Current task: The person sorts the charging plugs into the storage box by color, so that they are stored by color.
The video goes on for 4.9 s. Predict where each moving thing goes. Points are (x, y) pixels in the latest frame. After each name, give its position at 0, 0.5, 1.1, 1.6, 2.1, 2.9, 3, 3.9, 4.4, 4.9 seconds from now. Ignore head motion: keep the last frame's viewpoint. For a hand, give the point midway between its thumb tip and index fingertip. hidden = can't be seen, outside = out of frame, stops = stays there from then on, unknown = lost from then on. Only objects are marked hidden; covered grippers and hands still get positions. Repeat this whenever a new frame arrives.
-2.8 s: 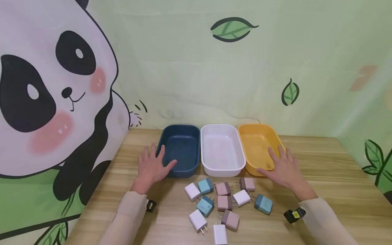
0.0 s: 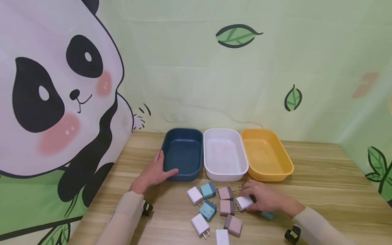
white charging plug: (244, 201) (241, 196) (228, 181) (217, 169) (204, 162) (194, 156) (194, 155) (194, 149) (194, 150) (185, 160)
right hand: (236, 196) (234, 191) (222, 177) (210, 168) (200, 161) (191, 154) (191, 153) (192, 147) (192, 144) (199, 145)

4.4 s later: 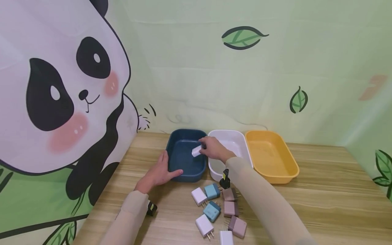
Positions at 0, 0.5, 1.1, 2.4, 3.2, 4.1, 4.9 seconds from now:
white charging plug: (198, 151) (189, 161) stops
white charging plug: (227, 238) (227, 238) (227, 238) (227, 238) (227, 240) (221, 208) (213, 178)
right hand: (196, 145) (203, 146) (210, 161) (219, 226) (219, 232) (216, 201) (207, 174)

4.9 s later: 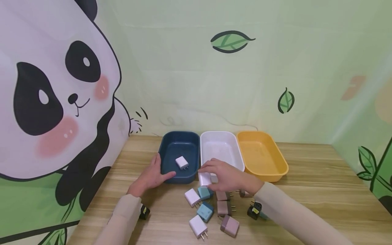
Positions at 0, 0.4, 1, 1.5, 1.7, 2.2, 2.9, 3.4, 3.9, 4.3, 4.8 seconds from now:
white charging plug: (205, 178) (200, 167) (194, 158) (192, 154) (192, 153) (192, 152) (187, 158) stops
right hand: (200, 174) (195, 164) (190, 156) (189, 151) (189, 150) (189, 150) (197, 149) (202, 163) (201, 185) (198, 201) (195, 215)

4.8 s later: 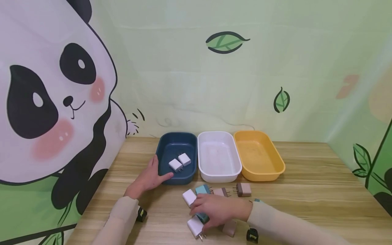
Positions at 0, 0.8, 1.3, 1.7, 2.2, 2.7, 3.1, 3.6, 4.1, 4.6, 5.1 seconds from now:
white charging plug: (195, 227) (196, 227) (195, 226) (195, 215) (195, 198) (195, 181) (195, 173) (193, 167) (190, 164) (189, 163) (188, 168)
right hand: (193, 215) (193, 218) (192, 217) (193, 207) (193, 193) (193, 178) (192, 169) (191, 164) (188, 161) stops

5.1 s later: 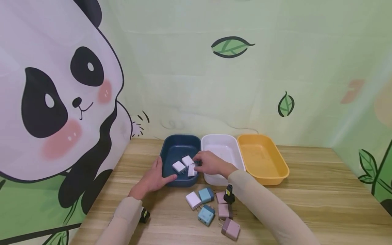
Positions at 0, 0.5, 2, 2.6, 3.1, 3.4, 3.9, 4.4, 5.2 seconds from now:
white charging plug: (194, 200) (194, 200) (194, 200) (192, 200) (192, 196) (192, 190) (192, 175) (186, 169) (179, 165)
right hand: (191, 162) (194, 164) (190, 194) (189, 195) (189, 192) (189, 187) (189, 172) (183, 166) (177, 163)

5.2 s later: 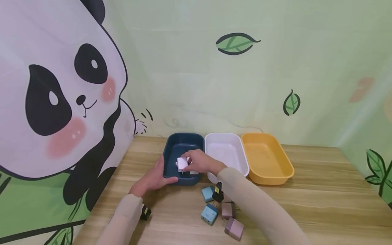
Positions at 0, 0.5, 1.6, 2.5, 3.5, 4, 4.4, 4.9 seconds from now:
white charging plug: (183, 164) (179, 166) (175, 175) stops
left hand: (171, 163) (171, 163) (171, 163) (176, 162) (215, 194) (218, 203) (222, 202) (223, 204)
right hand: (180, 161) (178, 163) (199, 158) (221, 159) (233, 161) stops

